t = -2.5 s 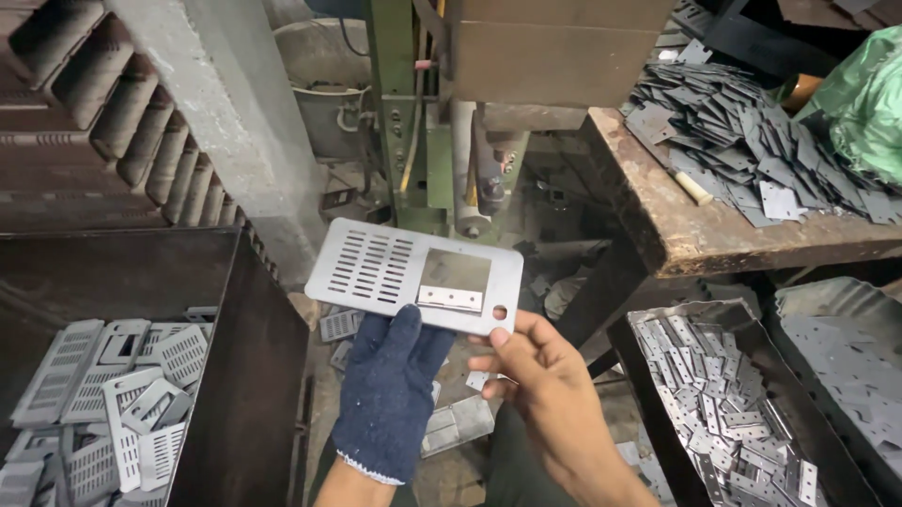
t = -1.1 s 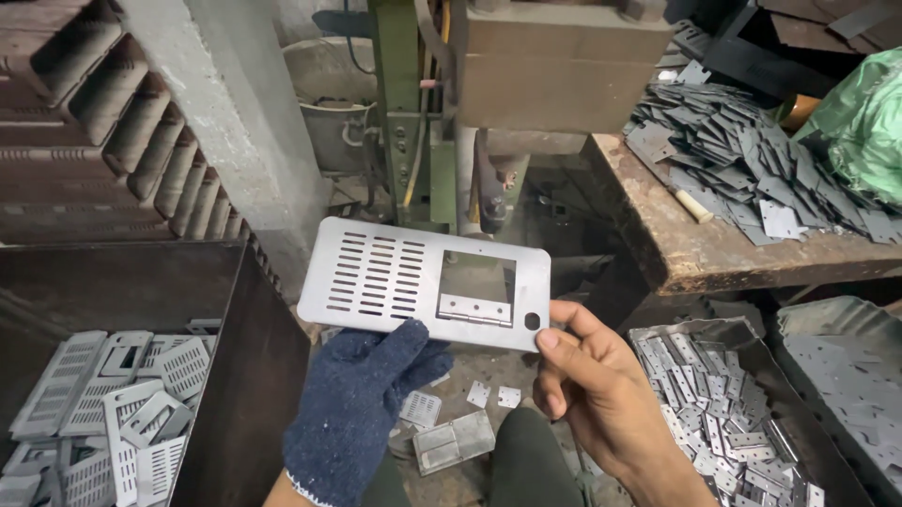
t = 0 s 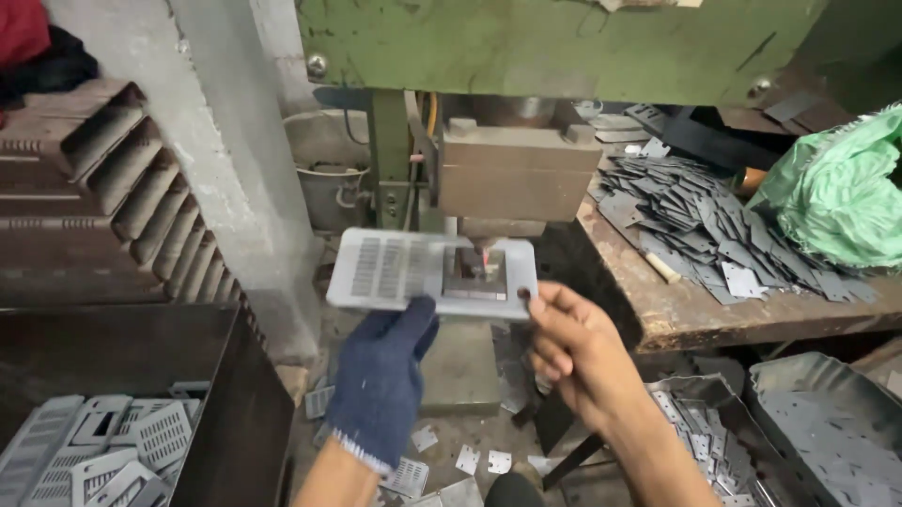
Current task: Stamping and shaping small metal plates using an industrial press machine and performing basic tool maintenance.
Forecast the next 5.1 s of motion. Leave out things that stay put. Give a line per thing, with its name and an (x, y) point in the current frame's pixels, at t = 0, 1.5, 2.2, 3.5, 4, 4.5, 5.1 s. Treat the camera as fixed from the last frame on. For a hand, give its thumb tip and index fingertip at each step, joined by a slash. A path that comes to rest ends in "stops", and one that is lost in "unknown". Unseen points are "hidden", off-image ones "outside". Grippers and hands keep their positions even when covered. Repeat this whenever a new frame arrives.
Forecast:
slotted grey metal panel: (433, 275) (457, 257) (425, 240) hidden hidden (424, 429) (431, 374)
small square metal plate with holes: hidden hidden hidden hidden hidden (548, 407) (438, 418)
left hand: (421, 304)/(426, 290) (419, 261)/(420, 257) (375, 259)/(380, 254) unknown
right hand: (536, 304)/(525, 297) (559, 261)/(553, 263) (524, 261)/(521, 261) (818, 428)/(833, 431) (775, 404)/(794, 407) (576, 421)/(572, 423) (463, 426)/(463, 432)

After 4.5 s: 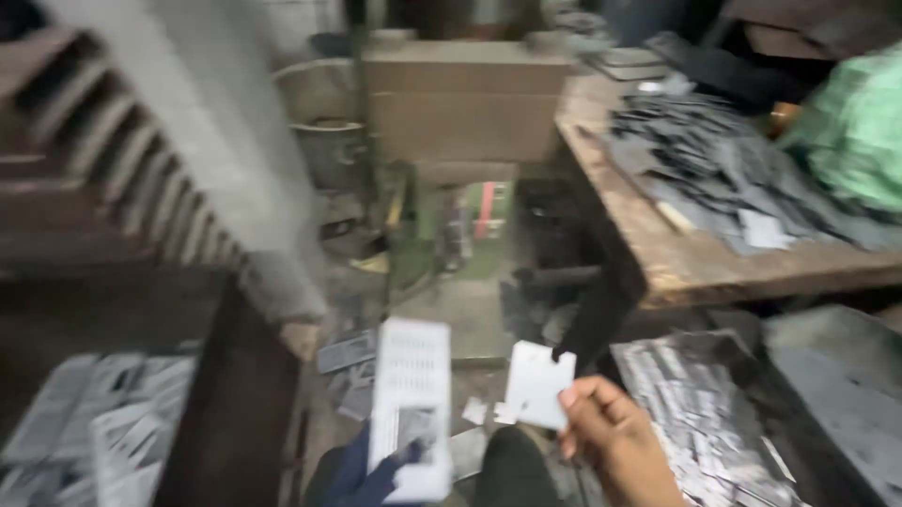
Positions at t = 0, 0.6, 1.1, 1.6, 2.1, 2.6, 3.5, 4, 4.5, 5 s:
slotted grey metal panel: (411, 406) (403, 358) (432, 375) (424, 375) (422, 374) (429, 367) (476, 232) (459, 241) (468, 225) (465, 236)
small square metal plate with holes: (540, 384) (413, 403) (429, 412) (418, 412) (414, 412) (421, 403) (474, 262) (471, 259) (477, 239) (476, 248)
left hand: (394, 485)/(397, 440) (382, 442)/(382, 379) (392, 443)/(405, 412) (375, 443)/(394, 418) (368, 442)/(388, 417) (375, 438)/(394, 416) (427, 290)/(440, 272) (426, 283)/(434, 265) (433, 259)/(441, 244) (433, 261)/(440, 247)
right hand: (569, 399)/(566, 401) (442, 410)/(444, 415) (464, 382)/(461, 359) (456, 384)/(453, 362) (455, 385)/(454, 361) (462, 379)/(462, 356) (515, 235)/(503, 223) (507, 228)/(510, 217) (512, 209)/(510, 202) (518, 213)/(516, 206)

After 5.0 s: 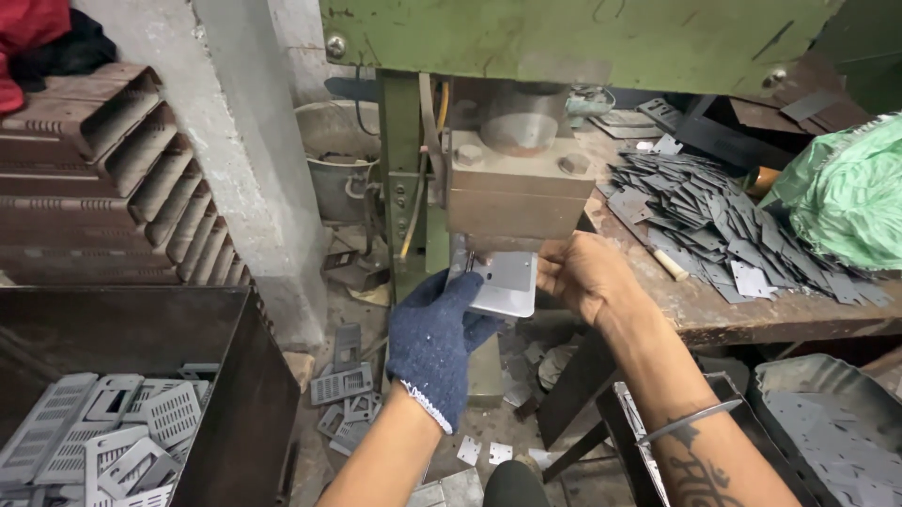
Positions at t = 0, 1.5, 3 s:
left hand: (471, 279)/(474, 268) (470, 325)/(457, 279) unknown

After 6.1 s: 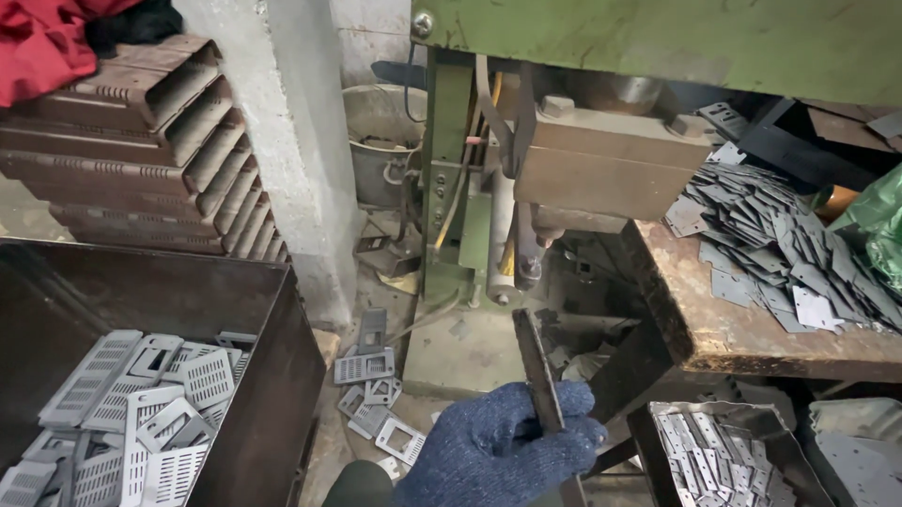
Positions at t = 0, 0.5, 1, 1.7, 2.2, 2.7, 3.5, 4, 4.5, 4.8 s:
flat metal file with cream handle: (547, 401) (561, 401) (550, 351) (539, 301) (545, 394) (535, 309) (549, 290) (561, 326) (542, 288) (570, 318)
left hand: (575, 435)/(574, 401) (545, 405)/(558, 376) (508, 412)/(503, 355) (420, 438)/(438, 414) (441, 442)/(448, 412) (446, 439)/(445, 403) (460, 406)/(463, 375) (461, 404)/(464, 374) (473, 212)/(484, 207) (510, 240)/(510, 236)

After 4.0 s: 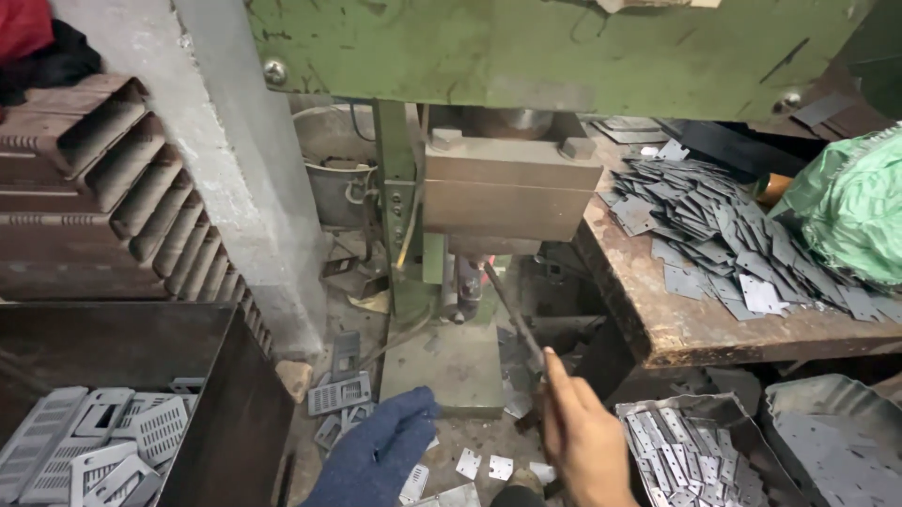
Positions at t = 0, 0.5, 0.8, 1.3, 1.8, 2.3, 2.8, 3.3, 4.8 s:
flat metal file with cream handle: (526, 334) (499, 299) (528, 322) (499, 374) (542, 337) (523, 330) (496, 295) (482, 276) (508, 322)
left hand: (423, 429)/(425, 396) (419, 232)/(432, 225) (462, 255)/(463, 251) (448, 301)/(448, 287) (476, 274)/(480, 257) (455, 271)/(457, 240) (439, 245)/(446, 239) (439, 228)/(450, 217) (454, 271)/(457, 258)
right hand: (544, 392)/(549, 346) (550, 358)/(532, 314) (578, 397)/(554, 345) (559, 451)/(529, 392) (599, 409)/(576, 368) (577, 403)/(556, 352) (542, 353)/(527, 318) (527, 328)/(513, 292) (553, 394)/(538, 348)

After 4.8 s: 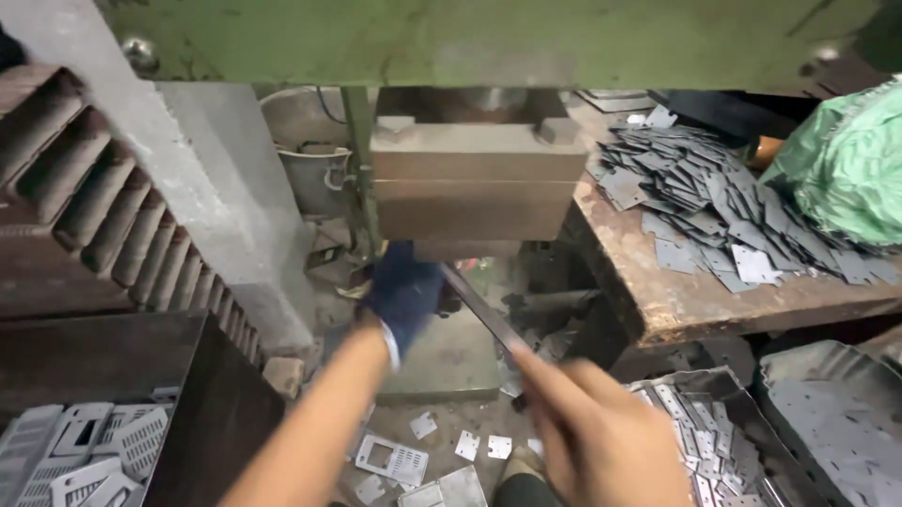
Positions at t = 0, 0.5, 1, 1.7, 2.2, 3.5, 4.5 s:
flat metal file with cream handle: (490, 318) (518, 341) (502, 329) (543, 316) (488, 273) (554, 325) (559, 358)
left hand: (432, 263)/(435, 248) (452, 274)/(447, 277) (425, 237)/(431, 245) (452, 259)/(441, 248) (409, 238)/(404, 223) (431, 235)/(452, 258) (436, 237)/(453, 238)
right hand: (541, 402)/(522, 353) (564, 426)/(547, 381) (549, 404)/(529, 356) (617, 388)/(591, 344) (552, 334)/(537, 308) (612, 377)/(598, 357) (637, 445)/(618, 398)

